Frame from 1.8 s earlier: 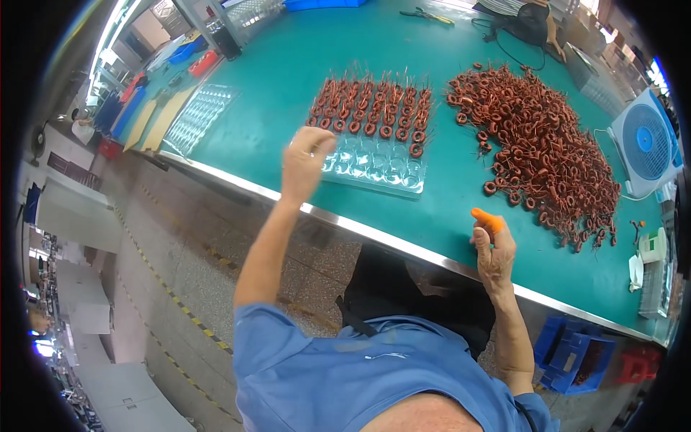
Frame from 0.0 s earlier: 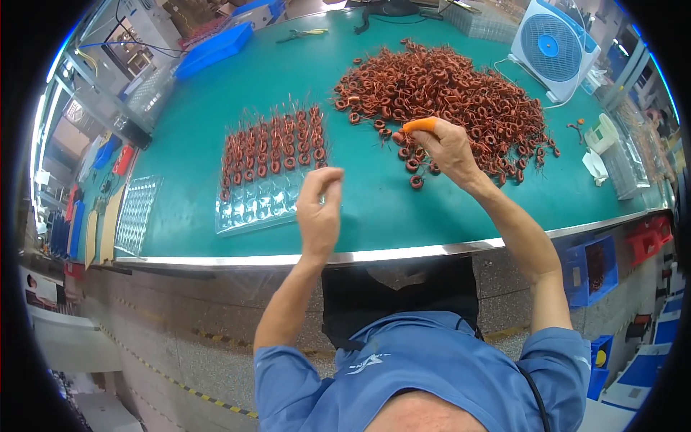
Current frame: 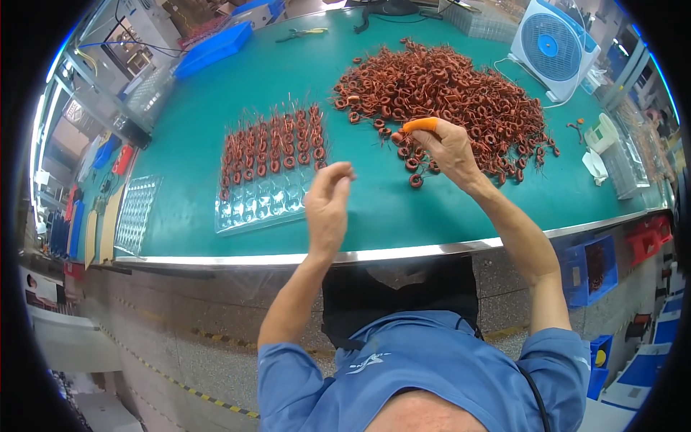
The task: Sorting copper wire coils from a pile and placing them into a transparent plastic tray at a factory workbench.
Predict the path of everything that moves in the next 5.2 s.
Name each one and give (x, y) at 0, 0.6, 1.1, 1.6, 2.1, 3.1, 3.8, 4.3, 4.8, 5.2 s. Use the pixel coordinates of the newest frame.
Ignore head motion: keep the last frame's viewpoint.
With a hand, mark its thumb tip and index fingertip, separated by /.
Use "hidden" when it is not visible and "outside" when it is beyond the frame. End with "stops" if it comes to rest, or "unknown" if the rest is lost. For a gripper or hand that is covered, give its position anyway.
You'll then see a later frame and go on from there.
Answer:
copper wire ring coil: (397, 137) (406, 180) (410, 187) (395, 188) (396, 189) (404, 223) (398, 211) (419, 213) (415, 212) (394, 196)
left hand: (348, 176)/(351, 164) (405, 183)/(409, 170) (412, 189)/(411, 174) (384, 186)/(392, 180) (401, 196)/(400, 176) (405, 232)/(402, 212) (398, 214)/(399, 205) (414, 230)/(413, 209) (423, 216)/(423, 207) (394, 206)/(404, 196)
right hand: (416, 135)/(411, 128) (417, 166)/(405, 166) (437, 175)/(434, 169) (423, 185)/(416, 170) (417, 185)/(405, 189) (418, 199)/(413, 204) (434, 201)/(425, 198) (427, 206)/(421, 220) (443, 200)/(438, 208) (414, 194)/(402, 179)

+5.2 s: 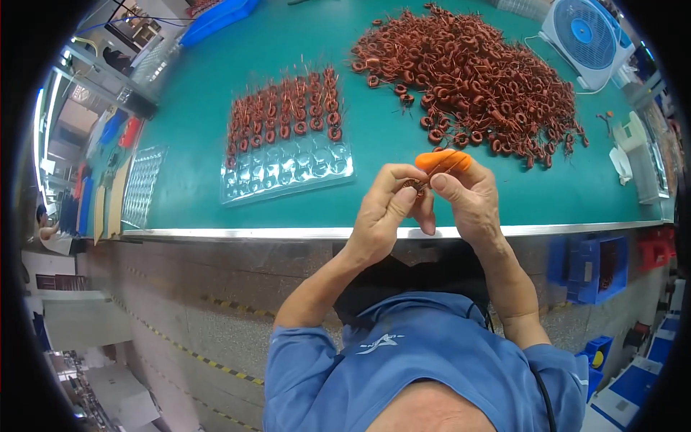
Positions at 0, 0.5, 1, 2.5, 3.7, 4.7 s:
copper wire ring coil: (413, 187) (261, 184) (242, 161) stops
copper wire ring coil: hidden hidden hidden (423, 164) (420, 164) (395, 163)
left hand: (411, 190)/(423, 179) (273, 178)/(275, 173) (239, 156)/(237, 154) (434, 187)/(426, 177) (435, 175)/(431, 147) (408, 160)/(412, 152)
right hand: (434, 179)/(421, 160) (443, 186)/(445, 165) (456, 181)/(449, 174) (434, 141)/(429, 122) (441, 163)/(449, 155) (451, 158)/(446, 139)

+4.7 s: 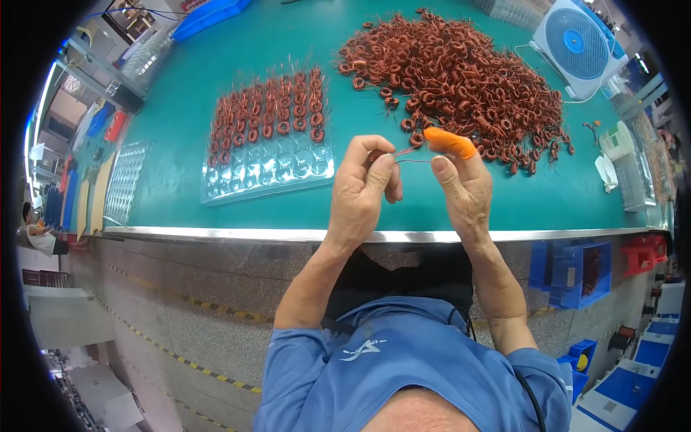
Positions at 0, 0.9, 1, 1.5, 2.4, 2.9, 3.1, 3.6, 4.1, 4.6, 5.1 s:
copper wire ring coil: (377, 160) (403, 174) (409, 176) (414, 191) (393, 219) (384, 216) (377, 209) (390, 210) (394, 217) (390, 219) (321, 216)
left hand: (389, 156)/(394, 150) (391, 166)/(404, 180) (391, 172)/(402, 177) (404, 191)/(409, 186) (402, 217)/(405, 208) (396, 211)/(404, 212) (390, 204)/(396, 202) (403, 213)/(400, 197) (404, 238)/(400, 213) (388, 221)/(397, 212) (337, 202)/(343, 199)
right hand: (434, 156)/(429, 137) (425, 162)/(411, 170) (428, 162)/(413, 164) (426, 177)/(411, 172) (412, 205)/(406, 191) (414, 200)/(403, 196) (428, 191)/(418, 179) (420, 200)/(411, 205) (413, 214)/(414, 216) (416, 209)/(407, 200) (446, 182)/(448, 160)

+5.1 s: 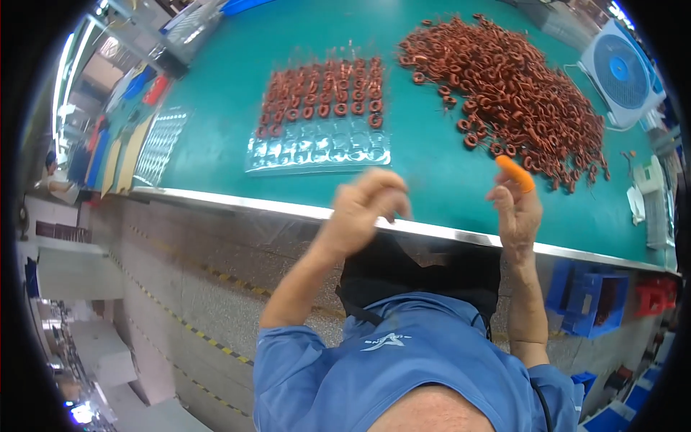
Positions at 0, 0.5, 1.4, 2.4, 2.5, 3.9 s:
copper wire ring coil: (387, 199) (272, 126) (283, 122) hidden hidden (289, 129)
copper wire ring coil: hidden hidden hidden (492, 146) (490, 146) (457, 142)
left hand: (391, 190)/(397, 187) (272, 123)/(272, 121) (285, 127)/(285, 123) (308, 127)/(306, 117) (315, 129)/(314, 119) (470, 154)/(471, 132)
right hand: (496, 186)/(499, 165) (489, 173)/(501, 150) (468, 159)/(472, 157) (485, 145)/(486, 131) (480, 144)/(481, 128) (472, 127)/(459, 133)

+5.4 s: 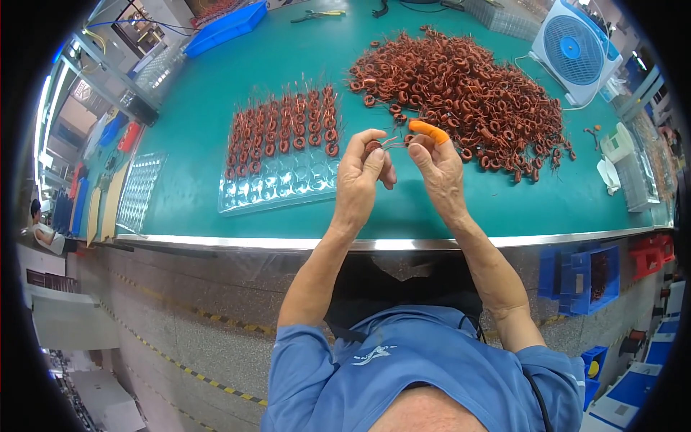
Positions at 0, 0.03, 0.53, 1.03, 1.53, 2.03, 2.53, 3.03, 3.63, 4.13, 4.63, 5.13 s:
copper wire ring coil: (374, 149) (372, 148) (376, 157) (368, 174) (378, 189) (384, 197) (385, 199) (375, 188) (397, 183) (390, 197) (381, 182) (380, 173)
left hand: (383, 149)/(388, 139) (382, 149)/(386, 138) (386, 159)/(387, 145) (371, 164)/(379, 170) (386, 187)/(390, 184) (395, 199)/(394, 183) (387, 200)/(392, 195) (373, 185)/(379, 186) (402, 198)/(404, 175) (394, 212)/(389, 197) (379, 192)/(384, 180) (384, 176)/(382, 164)
right hand: (411, 143)/(409, 138) (412, 143)/(409, 138) (407, 150)/(398, 151) (400, 163)/(402, 153) (408, 161)/(402, 170) (409, 168)/(401, 171) (402, 178)/(396, 176) (401, 178)/(399, 177) (418, 170)/(414, 181) (401, 185)/(404, 195) (398, 171)/(398, 182) (399, 162)/(397, 171)

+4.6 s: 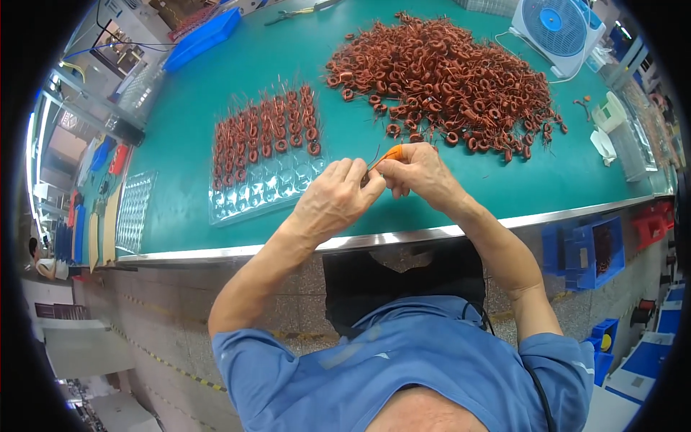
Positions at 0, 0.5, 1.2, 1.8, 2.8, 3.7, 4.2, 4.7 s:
copper wire ring coil: (365, 176) (358, 168) (364, 186) (233, 183) (251, 165) (253, 171) (247, 177) (239, 185)
left hand: (364, 186)/(367, 174) (365, 170)/(362, 159) (368, 182)/(371, 178) (236, 178)/(238, 176) (247, 164)/(245, 163) (243, 166)/(243, 163) (278, 171)/(268, 154) (394, 139)/(384, 121)
right hand: (381, 164)/(382, 174) (380, 154)/(379, 163) (381, 175)/(373, 160) (420, 178)/(420, 159) (421, 174)/(420, 154) (403, 141)/(394, 128) (442, 102)/(439, 91) (449, 88)/(448, 80)

